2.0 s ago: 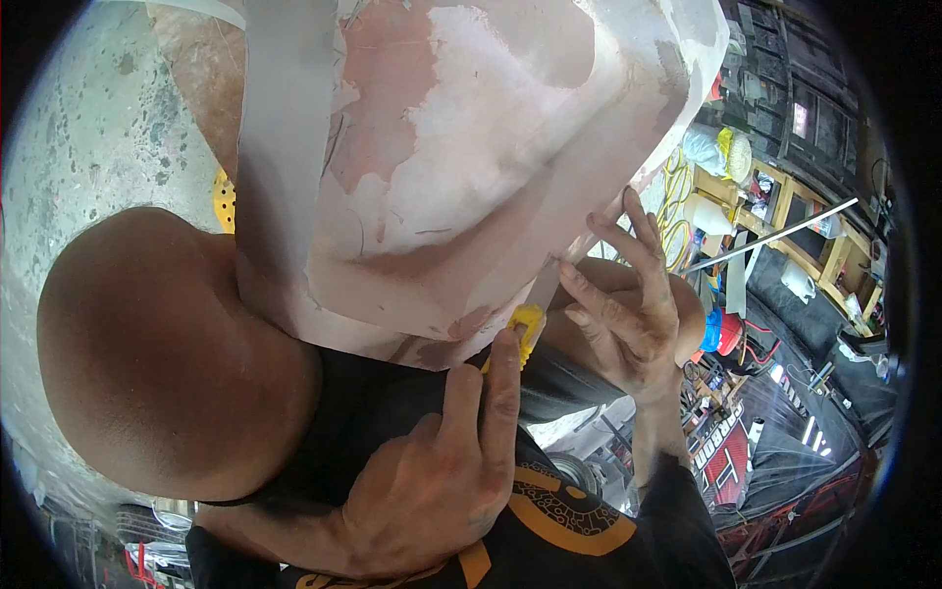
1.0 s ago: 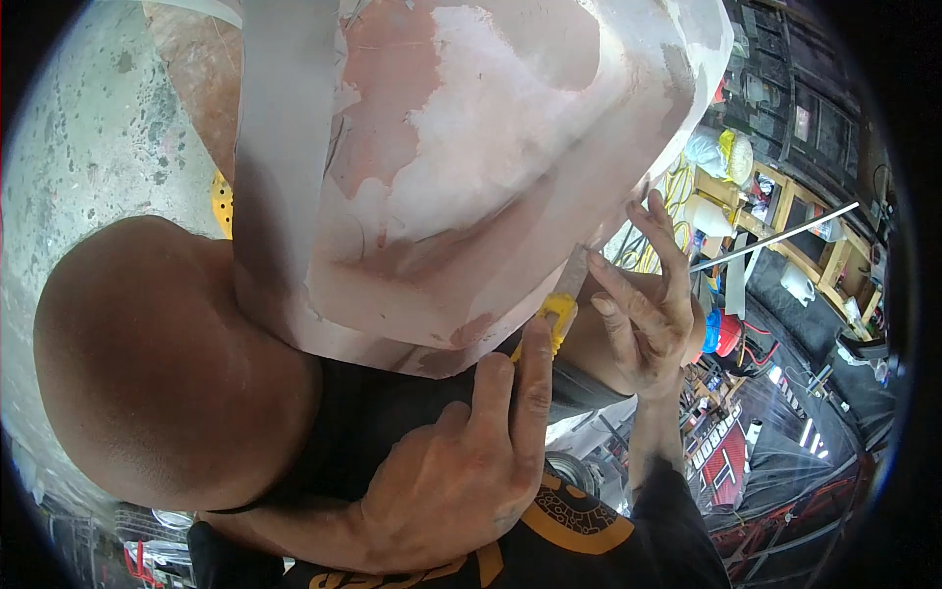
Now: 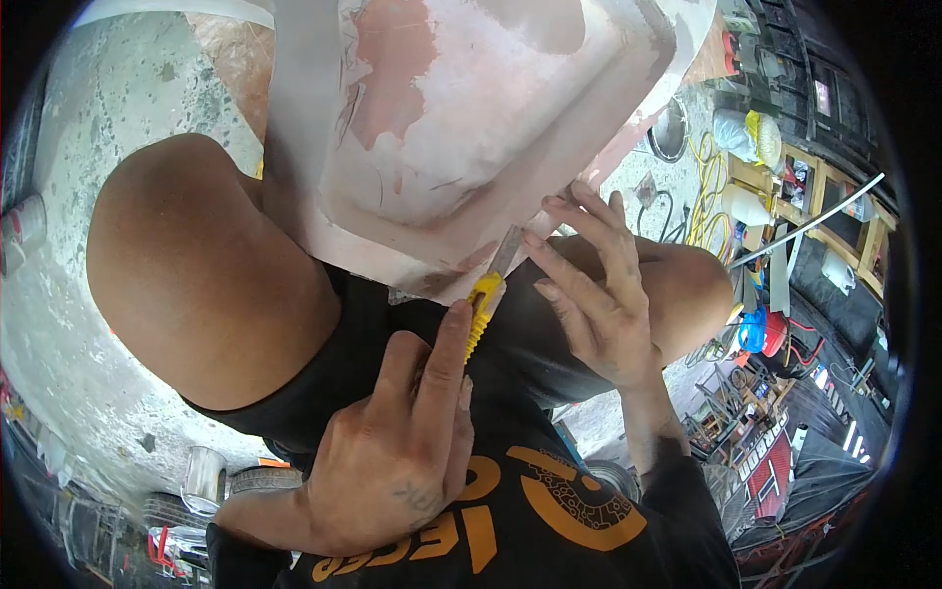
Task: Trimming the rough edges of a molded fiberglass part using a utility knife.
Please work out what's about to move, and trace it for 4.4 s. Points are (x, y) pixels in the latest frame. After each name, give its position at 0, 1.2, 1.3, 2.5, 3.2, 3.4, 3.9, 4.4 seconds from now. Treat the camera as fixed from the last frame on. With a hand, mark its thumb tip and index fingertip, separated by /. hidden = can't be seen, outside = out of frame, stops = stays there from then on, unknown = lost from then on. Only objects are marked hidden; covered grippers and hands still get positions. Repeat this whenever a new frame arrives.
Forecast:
yellow utility knife: (483, 299) (488, 295) (490, 297) (478, 304) (374, 340) (385, 358) (400, 364) (411, 369)
left hand: (455, 397)/(457, 306) (455, 400)/(468, 315) (455, 401)/(469, 317) (449, 404)/(460, 323) (325, 397)/(321, 313) (358, 420)/(345, 332) (403, 437)/(381, 342) (437, 437)/(395, 337)
right hand: (547, 287)/(527, 245) (549, 286)/(527, 249) (550, 286)/(528, 248) (549, 286)/(517, 251) (473, 392)/(453, 348) (434, 398)/(421, 330) (408, 425)/(389, 336) (423, 430)/(395, 356)

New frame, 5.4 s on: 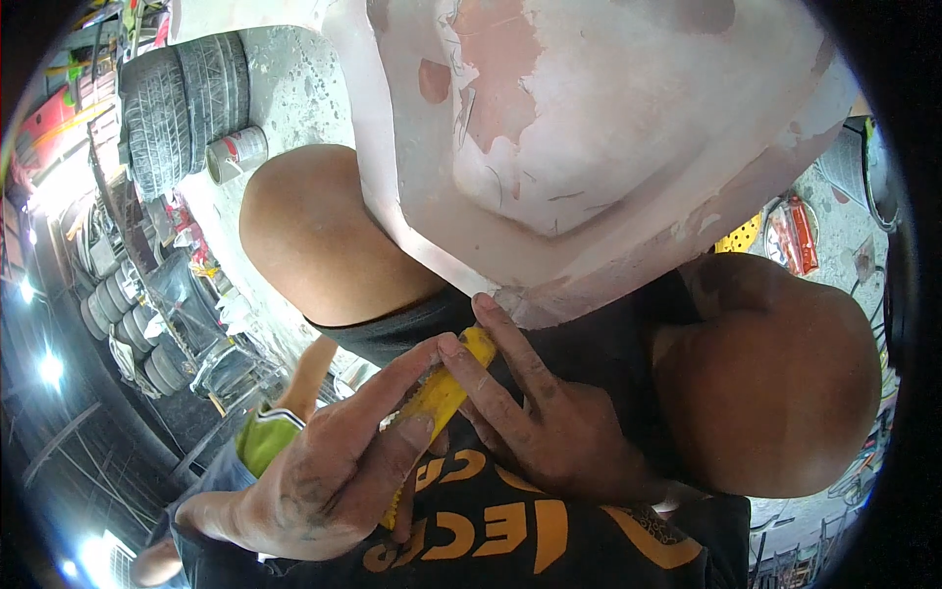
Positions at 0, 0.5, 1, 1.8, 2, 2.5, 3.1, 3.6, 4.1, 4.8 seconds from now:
yellow utility knife: (449, 383) (458, 390) (446, 376) (512, 358) (516, 356) (518, 351) (404, 321) (345, 243) (312, 185) (324, 173)
left hand: (421, 427)/(432, 343) (443, 426)/(453, 345) (433, 441)/(437, 354) (460, 437)/(482, 375) (460, 435)/(486, 371) (466, 435)/(493, 365) (364, 368)/(388, 317) (305, 280)/(335, 232) (269, 239)/(311, 193) (295, 213)/(324, 176)
right hand: (468, 427)/(452, 347) (476, 418)/(462, 339) (473, 412)/(445, 344) (531, 417)/(515, 371) (534, 416)/(517, 368) (537, 405)/(522, 358) (539, 379)/(510, 311) (556, 409)/(543, 375) (594, 336)/(608, 322) (712, 292)/(681, 281)

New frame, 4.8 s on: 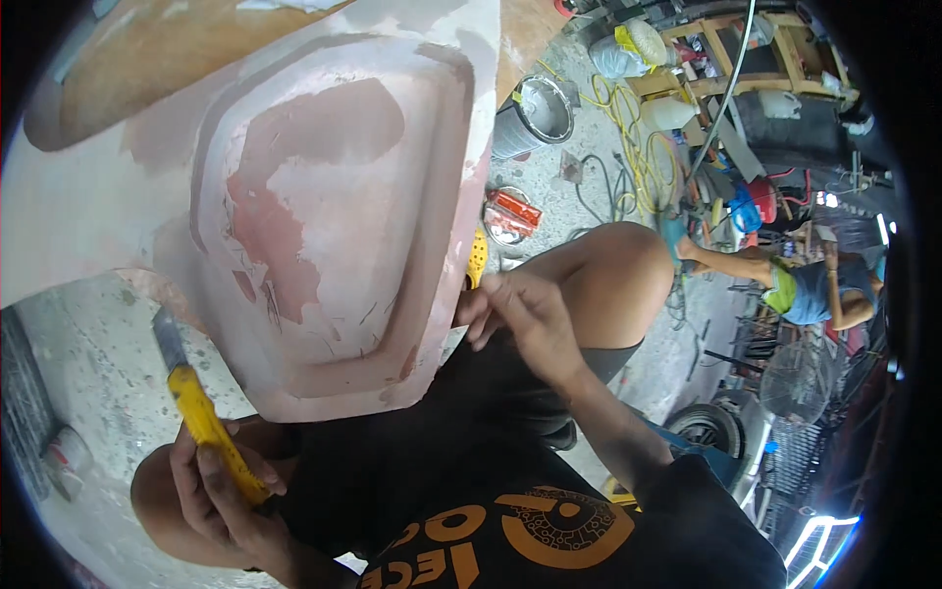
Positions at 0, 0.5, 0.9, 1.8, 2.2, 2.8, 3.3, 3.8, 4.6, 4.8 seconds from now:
yellow utility knife: (199, 409) (450, 127) (489, 83) (403, 80) (407, 82) (401, 85) (390, 97) (388, 112) (377, 147) (375, 159)
left hand: (200, 456)/(198, 414) (450, 150)/(437, 91) (512, 79)/(473, 57) (383, 79)/(375, 65) (389, 78)/(385, 66) (381, 78)/(390, 70) (373, 87)/(387, 81) (369, 104)/(386, 95) (355, 142)/(375, 127) (357, 155)/(374, 137)
right hand: (484, 288)/(464, 302) (489, 127)/(484, 93) (463, 125)/(470, 79) (479, 117)/(476, 82) (484, 114)/(476, 88) (478, 106)/(469, 88) (466, 110)/(459, 93) (462, 126)/(455, 105) (454, 161)/(448, 144) (450, 175)/(444, 153)

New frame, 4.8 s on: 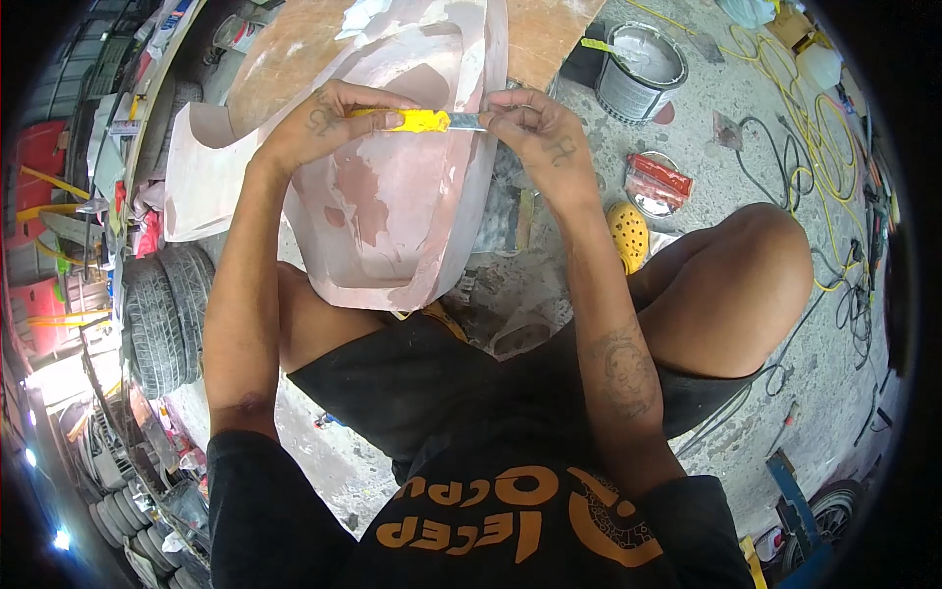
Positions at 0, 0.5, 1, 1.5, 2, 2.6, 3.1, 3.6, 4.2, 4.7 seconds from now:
yellow utility knife: (417, 121) (411, 150) (401, 198) (462, 32) (460, 41) (456, 52) (457, 56) (454, 71) (457, 48) (457, 57)
left hand: (399, 120)/(418, 105) (392, 151)/(412, 136) (378, 192)/(399, 179) (463, 30)/(451, 16) (463, 41)/(440, 20) (458, 45)/(438, 29) (450, 48)/(431, 36) (448, 62)/(452, 42) (451, 46)/(433, 28) (460, 50)/(454, 30)
right hand: (486, 121)/(491, 105) (482, 152)/(488, 130) (477, 200)/(473, 178) (504, 68)/(497, 49) (493, 84)/(480, 65) (490, 109)/(477, 72) (483, 121)/(473, 80) (482, 134)/(471, 95) (487, 117)/(474, 77) (482, 127)/(473, 86)

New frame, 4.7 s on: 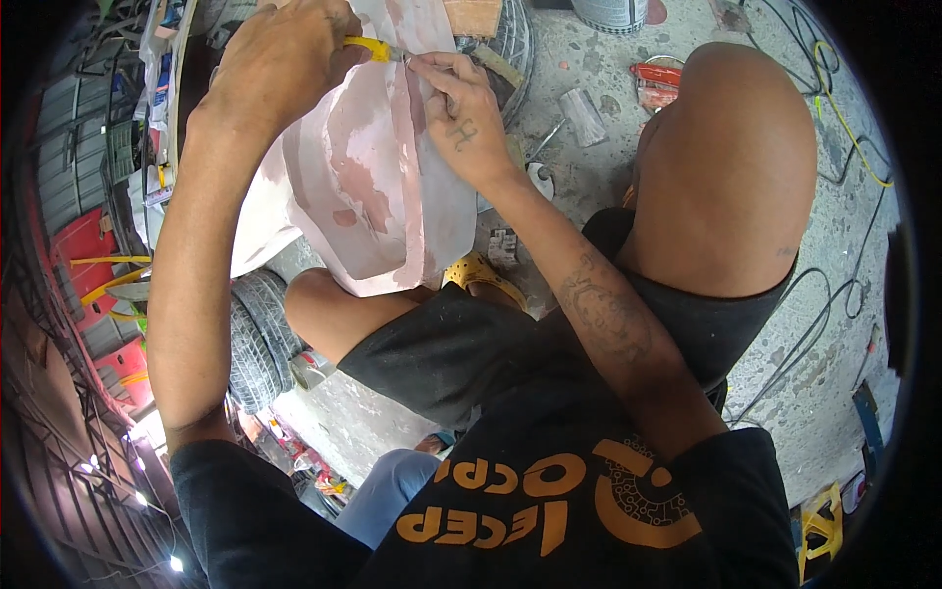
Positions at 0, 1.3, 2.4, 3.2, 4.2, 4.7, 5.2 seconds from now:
yellow utility knife: (372, 49) (377, 65) (378, 72) (376, 64) (378, 77) (372, 62) (376, 83)
left hand: (360, 46)/(351, 29) (365, 66)/(349, 52) (365, 74)/(350, 58) (359, 69)/(350, 51) (366, 81)/(342, 71) (350, 68)/(348, 44) (354, 90)/(352, 65)
right hand: (438, 96)/(409, 63) (442, 118)/(412, 80) (443, 126)/(414, 87) (442, 115)/(412, 74) (448, 128)/(413, 84) unknown

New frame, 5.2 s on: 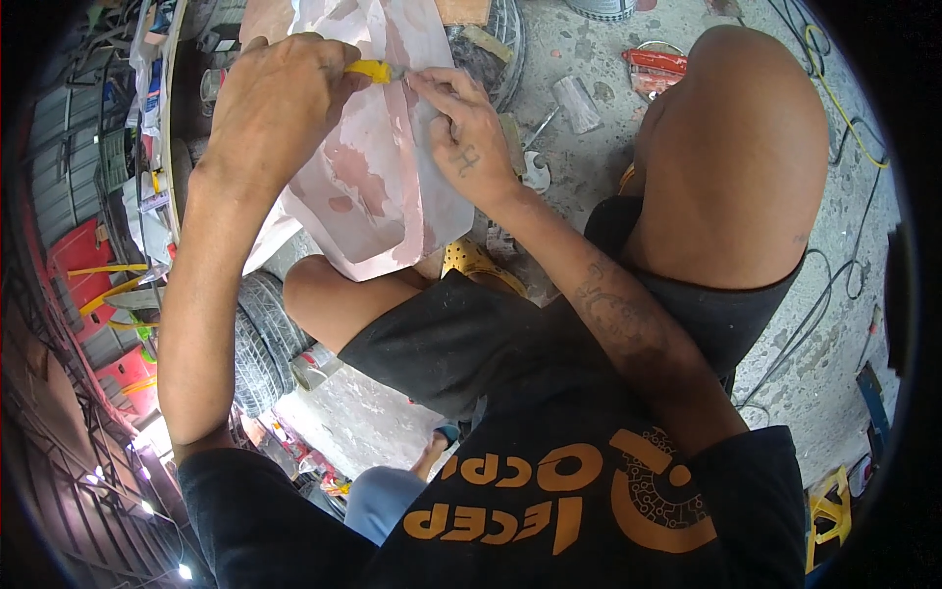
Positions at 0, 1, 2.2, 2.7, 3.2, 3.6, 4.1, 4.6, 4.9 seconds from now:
yellow utility knife: (371, 69) (371, 62) (371, 61) (363, 48) (364, 40) (366, 45) (366, 52) stops
left hand: (348, 76)/(346, 51) (350, 70)/(345, 51) (356, 68)/(349, 52) (350, 57)/(342, 40) (348, 45)/(342, 24) (347, 52)/(347, 30) (349, 59)/(347, 35) (352, 65)/(347, 42) (354, 69)/(346, 46)
right hand: (444, 120)/(407, 77) (438, 116)/(408, 71) (443, 108)/(411, 69) (438, 103)/(404, 58) (426, 94)/(401, 52) (430, 99)/(405, 57) (432, 104)/(404, 63) (434, 109)/(406, 66) (435, 111)/(406, 68)

